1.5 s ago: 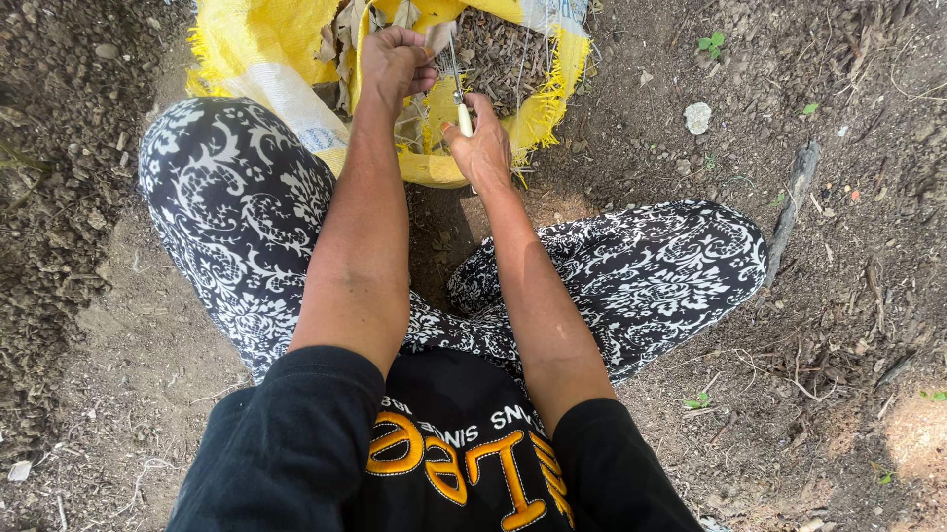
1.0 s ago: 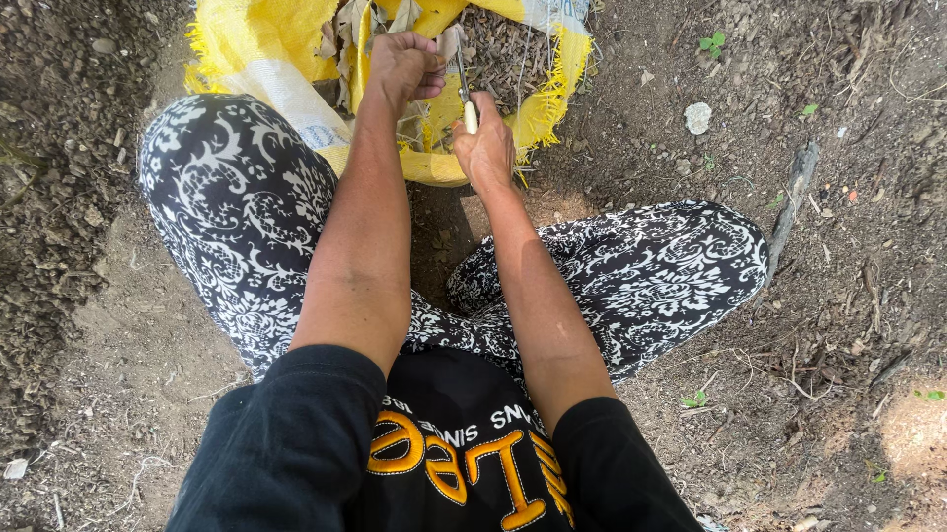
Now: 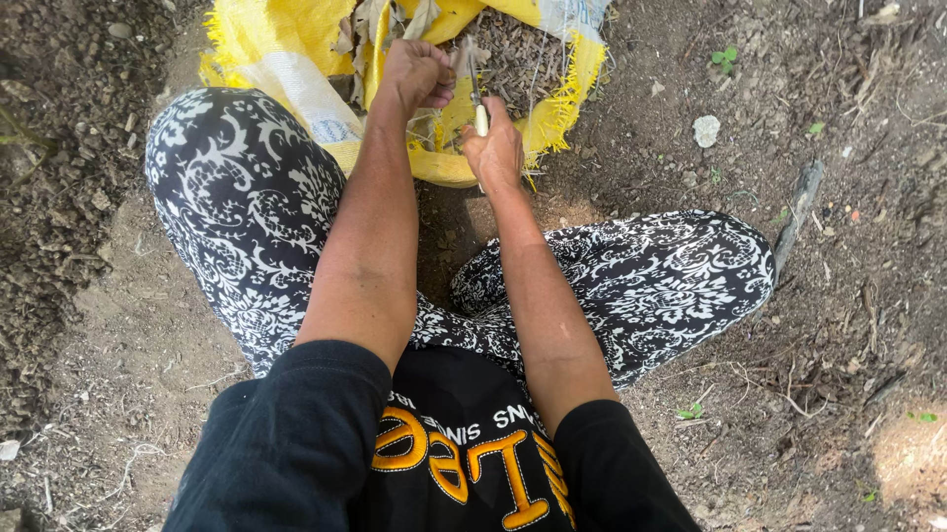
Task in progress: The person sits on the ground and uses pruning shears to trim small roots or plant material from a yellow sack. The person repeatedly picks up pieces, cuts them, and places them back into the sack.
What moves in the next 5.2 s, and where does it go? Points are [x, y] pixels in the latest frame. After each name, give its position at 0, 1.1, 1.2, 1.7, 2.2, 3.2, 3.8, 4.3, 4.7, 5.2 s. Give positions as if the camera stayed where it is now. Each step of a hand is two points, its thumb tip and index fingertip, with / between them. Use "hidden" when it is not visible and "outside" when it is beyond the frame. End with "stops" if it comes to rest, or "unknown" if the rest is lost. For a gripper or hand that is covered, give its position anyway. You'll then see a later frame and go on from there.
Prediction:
pruning shears with cream handles: [478, 102] [474, 93] [478, 90] [496, 82] [531, 86] [488, 20] [450, 8] [450, 10] [449, 33] [444, 33]
bunch of tan dried leaves: hidden outside outside outside [462, 19] [431, 17] [404, 32] outside outside outside
left hand: [446, 73]/[450, 67] [397, 7]/[382, 3] [379, 6]/[373, 1] [398, 1]/outside [469, 27]/[461, 5] [431, 16]/outside [395, 46]/[403, 48] [399, 33]/[395, 25] outside outside
right hand: [467, 128]/[483, 101] [459, 125]/[477, 92] [461, 121]/[480, 83] [481, 116]/[502, 71] [502, 109]/[525, 80] [471, 15]/[474, 19] [415, 30]/[431, 13] [422, 33]/[436, 19] [425, 49]/[434, 29] [420, 55]/[428, 38]

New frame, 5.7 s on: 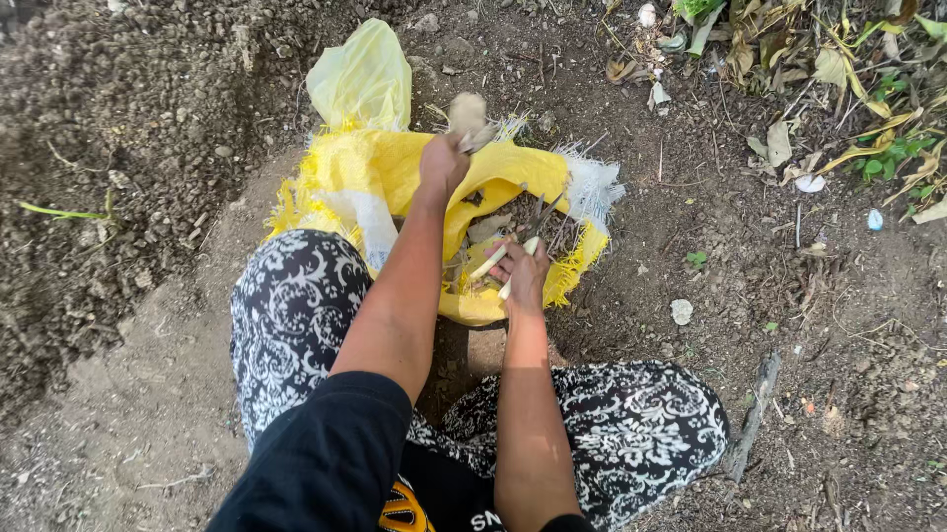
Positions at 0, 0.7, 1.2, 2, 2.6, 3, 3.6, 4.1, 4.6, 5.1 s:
pruning shears with cream handles: [531, 236] [554, 248] [563, 264] [574, 275] [591, 260] [571, 250] [568, 252] [565, 244] [567, 242] [576, 249]
bunch of tan dried leaves: [469, 126] [532, 185] [560, 201] [557, 214] [548, 232] [521, 198] [542, 231] [537, 226] [536, 230] [542, 232]
left hand: [462, 156]/[465, 147] [530, 200]/[541, 193] [552, 208]/[558, 205] [548, 219]/[547, 218] [534, 239]/[536, 235] [512, 204]/[523, 190] [543, 239]/[550, 224] [534, 234]/[538, 225] [514, 232]/[524, 225] [540, 243]/[543, 212]
right hand: [510, 241]/[513, 235] [531, 266]/[545, 248] [538, 277]/[554, 259] [549, 279]/[564, 273] [561, 261]/[578, 248] [541, 254]/[561, 239] [549, 249]/[550, 239] [546, 242]/[545, 232] [549, 234]/[547, 232] [546, 249]/[569, 239]

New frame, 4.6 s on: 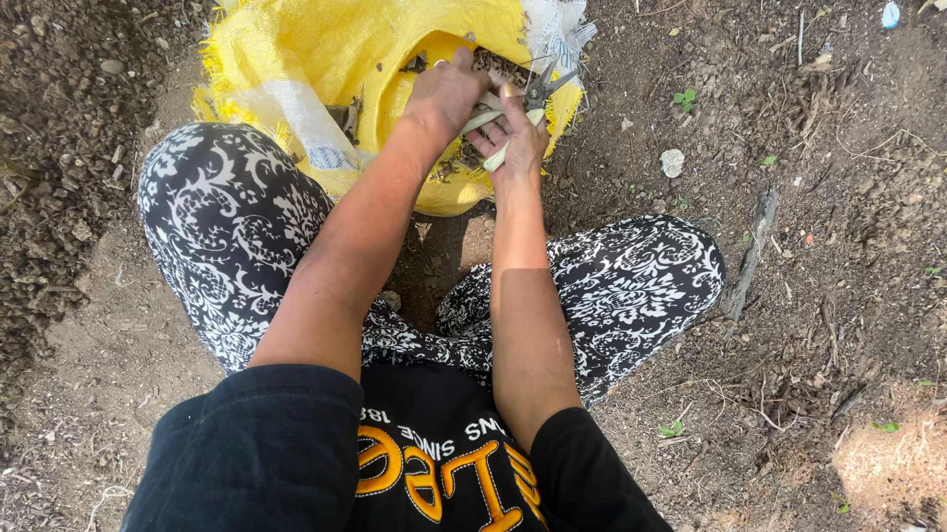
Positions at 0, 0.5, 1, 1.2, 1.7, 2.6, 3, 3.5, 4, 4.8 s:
pruning shears with cream handles: [533, 100] [545, 108] [511, 95] [513, 106] [504, 117] [476, 119] [478, 135] stops
bunch of tan dried leaves: [494, 92] [503, 94] [487, 77] [481, 86] [459, 54] [470, 75] [466, 71] [462, 66] [469, 78] [460, 88]
left hand: [470, 99]/[480, 88] [502, 107]/[501, 68] [513, 81]/[492, 79] [499, 89]/[480, 80] [454, 28]/[460, 54] [479, 60]/[479, 83] [452, 25]/[456, 53] [457, 42]/[472, 60] [466, 73]/[474, 67] [460, 99]/[464, 94]
right hand: [509, 94]/[508, 92] [509, 114]/[536, 96] [474, 112]/[511, 83] [476, 125]/[507, 87] [474, 130]/[492, 113] [453, 144]/[467, 102] [461, 166]/[472, 130] [456, 169]/[476, 135] [467, 161]/[485, 133] [460, 162]/[481, 136]

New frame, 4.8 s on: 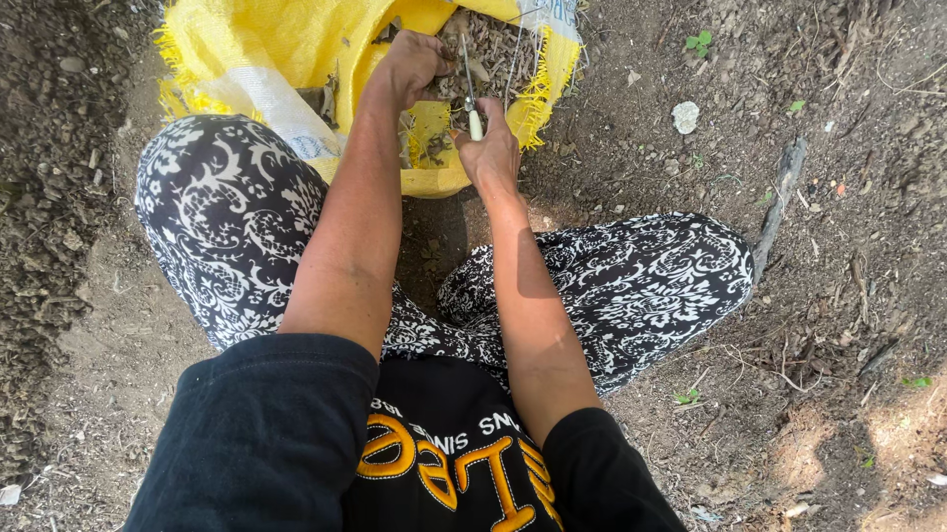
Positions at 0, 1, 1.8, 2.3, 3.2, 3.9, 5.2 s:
bunch of tan dried leaves: [451, 53] [442, 53] [429, 45] [443, 59] [444, 50] [443, 53] [453, 69]
left hand: [452, 66]/[456, 60] [432, 63]/[441, 56] [425, 45]/[423, 42] [442, 72]/[444, 63] [434, 66]/[436, 46] [432, 62]/[447, 44] [447, 61]/[445, 52]

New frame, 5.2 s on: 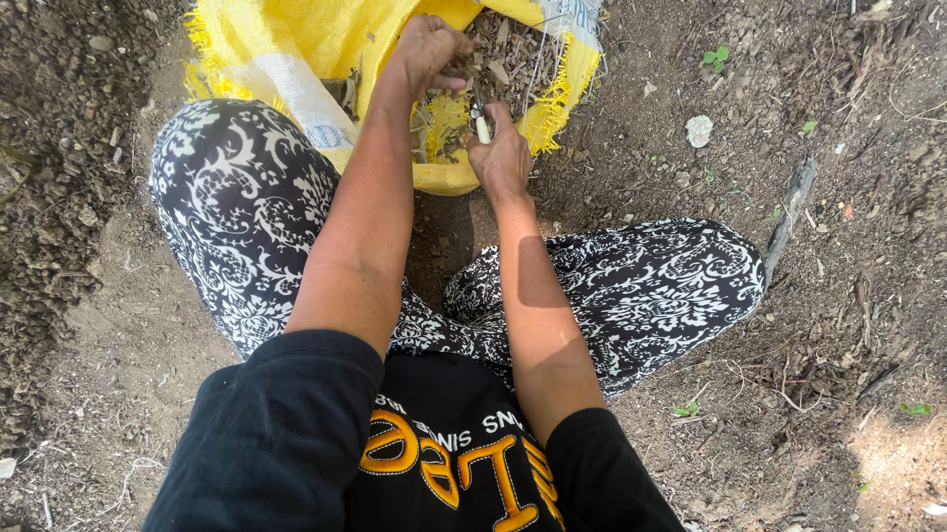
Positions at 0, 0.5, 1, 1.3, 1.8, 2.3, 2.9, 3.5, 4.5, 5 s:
pruning shears with cream handles: [478, 112] [492, 111] [485, 116] [488, 119] [522, 109] [526, 105] [538, 108] [571, 132] [554, 82] [535, 73]
left hand: [463, 54]/[461, 45] [440, 44]/[447, 28] [459, 66]/[456, 52] [449, 76]/[447, 64] [476, 47]/[485, 45] [475, 36]/[492, 24] [488, 33]/[505, 31] [495, 43]/[509, 40] unknown
right hand: [470, 137]/[484, 111] [471, 137]/[494, 116] [470, 146]/[491, 123] [471, 146]/[494, 124] [503, 131]/[526, 110] [510, 126]/[540, 97] [517, 130]/[543, 106] [547, 132]/[561, 123] [520, 85]/[547, 69] [499, 91]/[532, 50]

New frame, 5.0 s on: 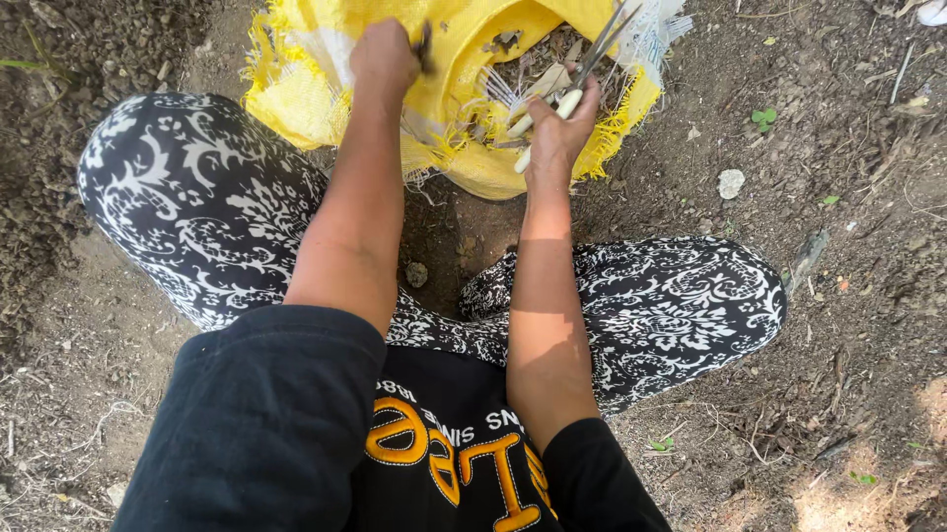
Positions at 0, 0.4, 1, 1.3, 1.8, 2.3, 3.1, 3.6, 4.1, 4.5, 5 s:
pruning shears with cream handles: [570, 89] [572, 86] [574, 86] [573, 81] [587, 90] [597, 94] [555, 87] [563, 125] [563, 164] [569, 155] [620, 142]
bunch of grey-brown dried leaves: [423, 47] [528, 48] [549, 48] [552, 42] [543, 32] [545, 86] [526, 86] [490, 61] hidden hidden hidden
left hand: [418, 53]/[406, 48] [505, 66]/[524, 33] [545, 70]/[537, 40] [547, 65]/[545, 37] [550, 40]/[550, 32] [537, 97]/[548, 80] [532, 72]/[538, 70] [484, 46]/[502, 46] [505, 124]/[506, 119] [507, 128]/[505, 119] [537, 146]/[550, 144]
right hand: [532, 101]/[571, 66] [535, 97]/[571, 65] [535, 100]/[576, 66] [530, 97]/[570, 52] [555, 96]/[589, 64] [559, 100]/[593, 69] [532, 104]/[555, 58] [532, 130]/[556, 113] [549, 181]/[567, 173] [538, 168]/[568, 141] [579, 168]/[612, 138]

